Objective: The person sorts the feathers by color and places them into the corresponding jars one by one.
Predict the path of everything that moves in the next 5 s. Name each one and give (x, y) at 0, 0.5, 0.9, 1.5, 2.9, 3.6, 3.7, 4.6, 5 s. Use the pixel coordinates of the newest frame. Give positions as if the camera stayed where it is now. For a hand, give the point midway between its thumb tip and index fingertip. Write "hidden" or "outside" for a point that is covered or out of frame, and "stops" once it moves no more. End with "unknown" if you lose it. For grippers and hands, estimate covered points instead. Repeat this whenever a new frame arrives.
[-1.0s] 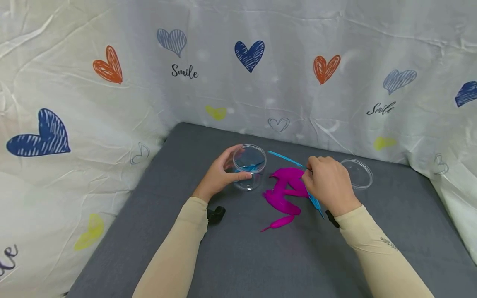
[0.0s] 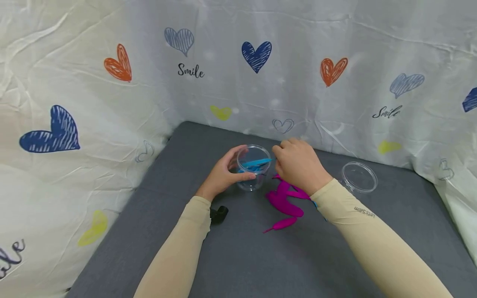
blue feather: (320, 203) (320, 203) (320, 203) (320, 203) (320, 203) (320, 197) (321, 197) (318, 195) (310, 190)
right hand: (268, 160) (254, 156) (254, 158) (276, 170) (313, 215) (316, 220) (317, 220) (316, 213) (311, 208)

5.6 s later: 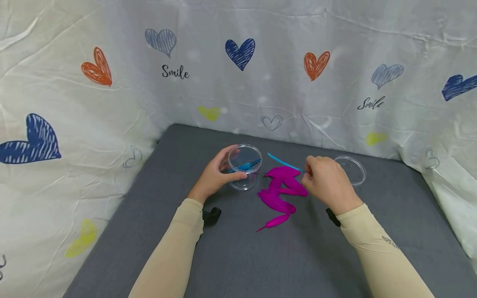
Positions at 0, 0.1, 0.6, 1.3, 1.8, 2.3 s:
blue feather: (285, 163) (282, 160) (263, 153) (250, 159) (245, 165) (249, 165)
right hand: (298, 176) (295, 170) (277, 156) (251, 151) (244, 154) (269, 156)

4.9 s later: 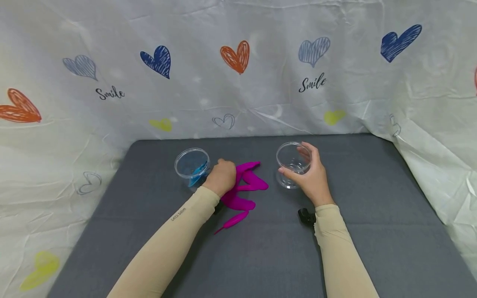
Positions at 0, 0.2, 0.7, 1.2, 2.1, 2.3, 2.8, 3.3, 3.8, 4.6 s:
magenta feather: (247, 166) (246, 164) (253, 159) (271, 147) (288, 160) (287, 162) (287, 163) (282, 166) stops
left hand: (216, 175) (218, 176) (220, 167) (233, 149) (261, 154) (262, 155) (265, 155) (263, 152) (236, 167) (206, 222)

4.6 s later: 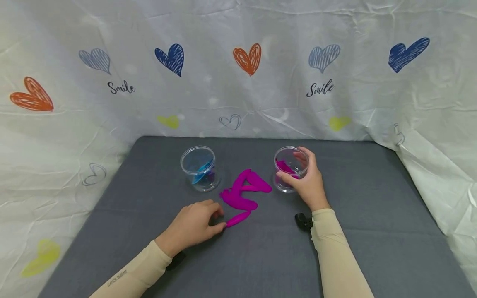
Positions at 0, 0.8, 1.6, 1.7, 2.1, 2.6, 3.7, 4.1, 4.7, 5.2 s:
magenta feather: (237, 219) (237, 220) (239, 213) (241, 207) (253, 185) (277, 160) (296, 162) (296, 165) (290, 170) (286, 169)
left hand: (210, 219) (210, 226) (208, 216) (210, 211) (222, 186) (244, 165) (267, 162) (268, 162) (272, 161) (255, 155)

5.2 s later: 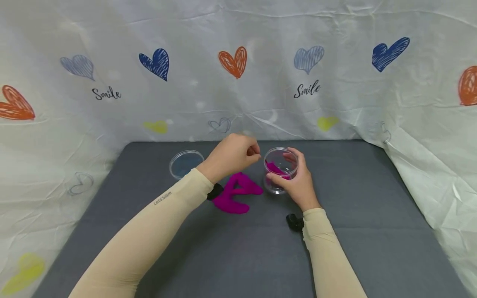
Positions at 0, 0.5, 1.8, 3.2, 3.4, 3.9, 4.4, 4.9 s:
magenta feather: (233, 207) (233, 207) (233, 207) (239, 192) (239, 183) (252, 161) (269, 161) (279, 161)
left hand: (244, 157) (215, 185) (204, 197) (207, 193) (207, 181) (223, 159) (241, 158) (252, 158)

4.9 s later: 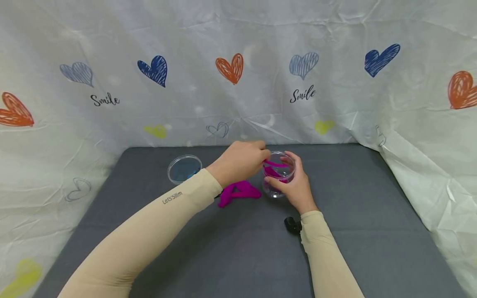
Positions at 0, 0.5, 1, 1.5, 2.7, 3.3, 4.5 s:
magenta feather: (277, 165) (283, 168) (281, 174) (276, 175) hidden hidden hidden
left hand: (250, 162) (258, 167) (261, 168) (255, 166) (213, 199) (212, 195) (205, 195)

